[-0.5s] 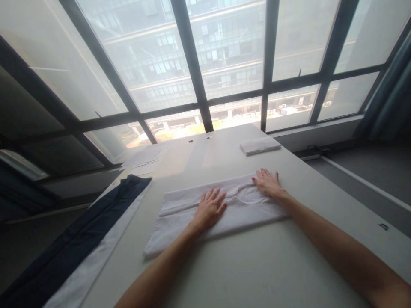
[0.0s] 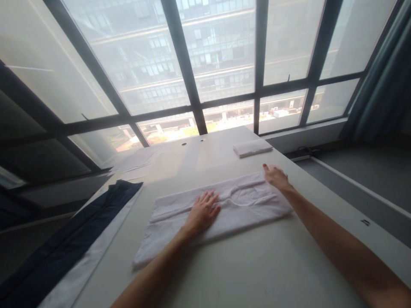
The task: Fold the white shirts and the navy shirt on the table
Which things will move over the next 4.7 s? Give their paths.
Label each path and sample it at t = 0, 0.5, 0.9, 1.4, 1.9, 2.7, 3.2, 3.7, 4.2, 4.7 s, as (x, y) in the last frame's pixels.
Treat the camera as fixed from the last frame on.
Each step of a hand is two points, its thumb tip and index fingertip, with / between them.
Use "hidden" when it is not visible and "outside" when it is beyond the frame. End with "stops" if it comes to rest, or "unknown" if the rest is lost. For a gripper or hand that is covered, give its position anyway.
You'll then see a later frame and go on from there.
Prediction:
white shirt: (212, 214) (212, 214) (212, 214) (212, 214) (212, 214) (212, 214) (205, 218) (201, 218) (189, 221) (186, 222)
left hand: (219, 207)/(219, 195) (234, 200)/(234, 189) (234, 199)/(234, 187) (235, 200)/(237, 190) (235, 200)/(237, 191) (234, 200)/(236, 190) (234, 200)/(236, 190) (235, 199)/(236, 189) (217, 175)/(218, 174) (224, 186)/(218, 169)
right hand: (265, 164)/(267, 169) (278, 175)/(276, 181) (274, 178)/(272, 180) (246, 166)/(235, 168) (276, 163)/(270, 161) (274, 178)/(276, 181) (266, 184)/(269, 187) (260, 179)/(259, 175) (222, 190)/(219, 188) (241, 230)/(228, 211)

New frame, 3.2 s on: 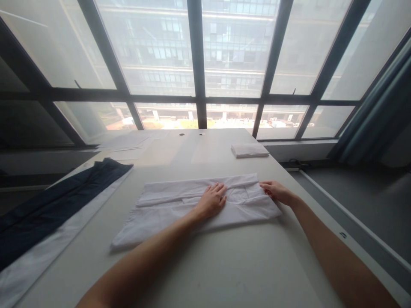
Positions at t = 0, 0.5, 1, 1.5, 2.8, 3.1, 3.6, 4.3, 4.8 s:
white shirt: (199, 207) (199, 207) (186, 208) (182, 208) (186, 209) stops
left hand: (225, 197)/(228, 188) (226, 196)/(228, 187) (213, 170)/(213, 170) (217, 182)/(214, 164) (212, 184)/(213, 173) (211, 186)/(212, 177) (216, 191)/(215, 179) (216, 191)/(215, 180) (235, 214)/(236, 197)
right hand: (259, 186)/(261, 190) (254, 180)/(253, 177) (216, 185)/(213, 183) (228, 227)/(219, 206) (224, 172)/(221, 174) (224, 176)/(223, 176) (220, 188)/(220, 179) (224, 220)/(217, 203) (240, 195)/(235, 186)

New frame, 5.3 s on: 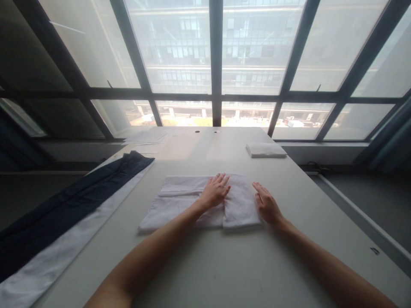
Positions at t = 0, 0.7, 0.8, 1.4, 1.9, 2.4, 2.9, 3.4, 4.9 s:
left hand: (230, 188)/(230, 178) (229, 190)/(228, 180) (229, 190)/(227, 179) (229, 191)/(225, 178) (226, 186)/(221, 177) (222, 184)/(218, 177) (224, 186)/(223, 178) (223, 185)/(220, 175) (222, 182)/(219, 174)
right hand: (257, 194)/(250, 184) (232, 233)/(225, 210) (233, 234)/(225, 210) (249, 170)/(240, 168) (264, 166)/(255, 165) (251, 169)/(246, 168) (251, 170)/(246, 169) (254, 169)/(247, 169) (241, 178)/(237, 173)

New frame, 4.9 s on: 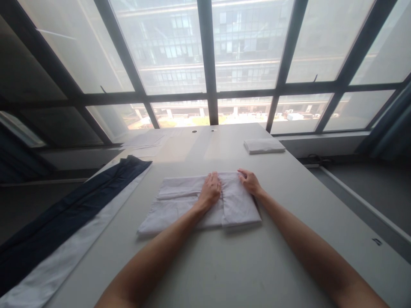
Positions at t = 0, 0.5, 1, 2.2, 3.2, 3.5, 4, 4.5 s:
left hand: (220, 182)/(218, 173) (227, 188)/(225, 177) (227, 188)/(226, 178) (247, 216)/(256, 211) (246, 217)/(254, 210) (246, 217)/(253, 203) (247, 218)/(253, 202) (239, 206)/(243, 196)
right hand: (239, 177)/(235, 171) (247, 171)/(243, 165) (257, 167)/(246, 166) (251, 165)/(240, 168) (266, 183)/(253, 191) (262, 193)/(251, 212) (274, 175)/(257, 184) (277, 173)/(264, 176)

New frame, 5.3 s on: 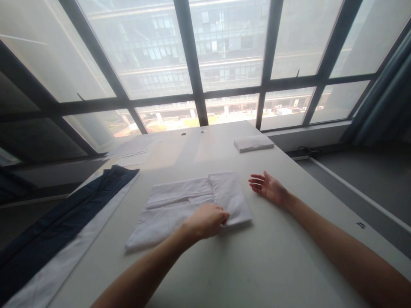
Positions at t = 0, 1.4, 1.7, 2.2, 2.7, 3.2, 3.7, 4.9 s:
left hand: (217, 225)/(222, 227) (237, 213)/(242, 200) (238, 213)/(242, 200) (237, 213)/(242, 202) (222, 195)/(218, 182) (221, 195)/(219, 182) (222, 195)/(219, 182) (151, 204)/(145, 216)
right hand: (262, 172)/(253, 176) (239, 166)/(233, 167) (237, 167)/(234, 165) (221, 183)/(218, 180) (222, 185)/(218, 178) stops

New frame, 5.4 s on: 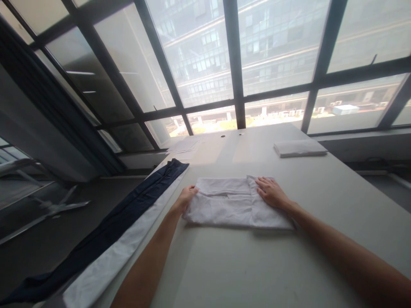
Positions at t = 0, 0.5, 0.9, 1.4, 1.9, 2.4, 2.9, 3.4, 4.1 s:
white shirt: (239, 203) (244, 202) (252, 203) (250, 202) stops
right hand: (258, 189)/(255, 181) (257, 189)/(255, 181) (257, 188)/(254, 181) (255, 190)/(251, 184) (243, 215)/(238, 217) (243, 213)/(237, 217) (245, 225)/(242, 231) (246, 202)/(243, 201) (252, 195)/(245, 189)

